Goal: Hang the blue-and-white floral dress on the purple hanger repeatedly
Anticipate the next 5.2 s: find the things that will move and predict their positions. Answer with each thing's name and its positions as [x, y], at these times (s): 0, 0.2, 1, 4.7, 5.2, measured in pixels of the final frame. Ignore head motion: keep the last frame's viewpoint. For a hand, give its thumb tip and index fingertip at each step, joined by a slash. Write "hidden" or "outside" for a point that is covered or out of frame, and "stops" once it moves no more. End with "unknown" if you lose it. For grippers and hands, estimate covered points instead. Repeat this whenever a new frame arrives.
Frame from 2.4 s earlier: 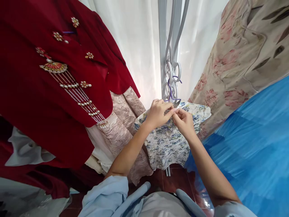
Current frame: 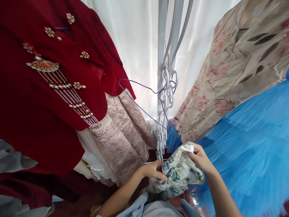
blue-and-white floral dress: [179, 174] [178, 163] [143, 122] [158, 142] [160, 140]
left hand: [167, 183]/[169, 177] [157, 177]/[154, 172] [118, 77]/[124, 77] unknown
right hand: [182, 153]/[182, 153] [191, 135]/[193, 135] [166, 115]/[163, 114] [170, 157]/[174, 154] [162, 168]/[163, 170]

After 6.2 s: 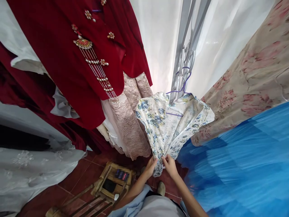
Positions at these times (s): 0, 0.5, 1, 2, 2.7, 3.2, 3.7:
blue-and-white floral dress: [168, 127] [170, 124] [174, 126] [170, 126] [172, 124] [177, 125] [169, 124]
left hand: [158, 158]/[160, 154] [161, 164]/[163, 164] [165, 164]/[164, 166] [185, 102]/[183, 105] [190, 100]/[189, 104] [180, 94]/[179, 97] [133, 82]/[135, 86]
right hand: [162, 157]/[165, 161] [164, 158]/[164, 166] [166, 139]/[166, 146] [182, 105]/[179, 111] [180, 110]/[181, 117] [170, 138]/[172, 144] [165, 143]/[163, 137]

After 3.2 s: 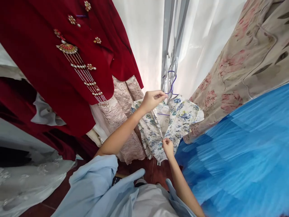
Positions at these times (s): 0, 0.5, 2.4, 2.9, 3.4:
blue-and-white floral dress: [167, 125] [160, 125] [170, 158] [147, 136] [158, 134]
left hand: [167, 96]/[166, 98] [123, 85]/[124, 89] [144, 149]/[140, 148] [117, 104]/[118, 102] [147, 98]/[150, 96]
right hand: [162, 138]/[164, 144] [158, 143]/[156, 137] [210, 139]/[209, 147] [183, 140]/[180, 141] [191, 131]/[191, 130]

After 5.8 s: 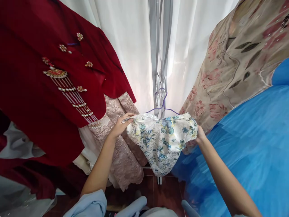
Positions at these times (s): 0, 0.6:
left hand: [134, 119]/[136, 119] [133, 120]/[132, 124]
right hand: [190, 122]/[186, 123] [197, 125]/[195, 123]

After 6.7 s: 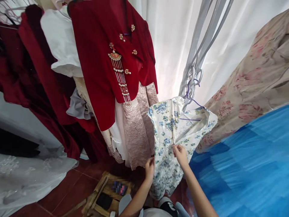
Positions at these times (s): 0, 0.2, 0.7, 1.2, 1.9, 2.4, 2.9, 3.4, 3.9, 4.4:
blue-and-white floral dress: [173, 140] [172, 136] [177, 129] [178, 133] [184, 131] [182, 127] [164, 133] [162, 166] [179, 159] [173, 143]
left hand: [154, 159]/[156, 160] [160, 155]/[159, 151] [172, 154]/[172, 155] [176, 164]/[176, 165] [195, 109]/[192, 112] [189, 98]/[189, 100] unknown
right hand: [172, 144]/[174, 151] [171, 148]/[173, 156] [173, 149]/[173, 157] [188, 109]/[189, 112] [192, 110]/[191, 115] [177, 137]/[178, 143] [170, 141]/[170, 137] [166, 156]/[166, 159] [210, 131]/[209, 136] [195, 109]/[189, 110]

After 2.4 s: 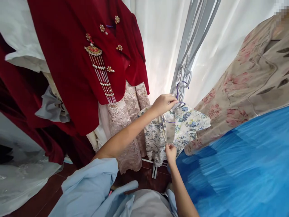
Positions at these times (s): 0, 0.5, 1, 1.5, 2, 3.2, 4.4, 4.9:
blue-and-white floral dress: [171, 131] [153, 138] [147, 176] [166, 167] [160, 151] [178, 137] [168, 148] [164, 140]
right hand: [166, 142]/[168, 148] [158, 146]/[159, 142] [152, 164]/[152, 167] [198, 137]/[198, 142] [184, 113]/[179, 114] [207, 108]/[209, 109] [180, 174]/[173, 177] [163, 161]/[167, 157]

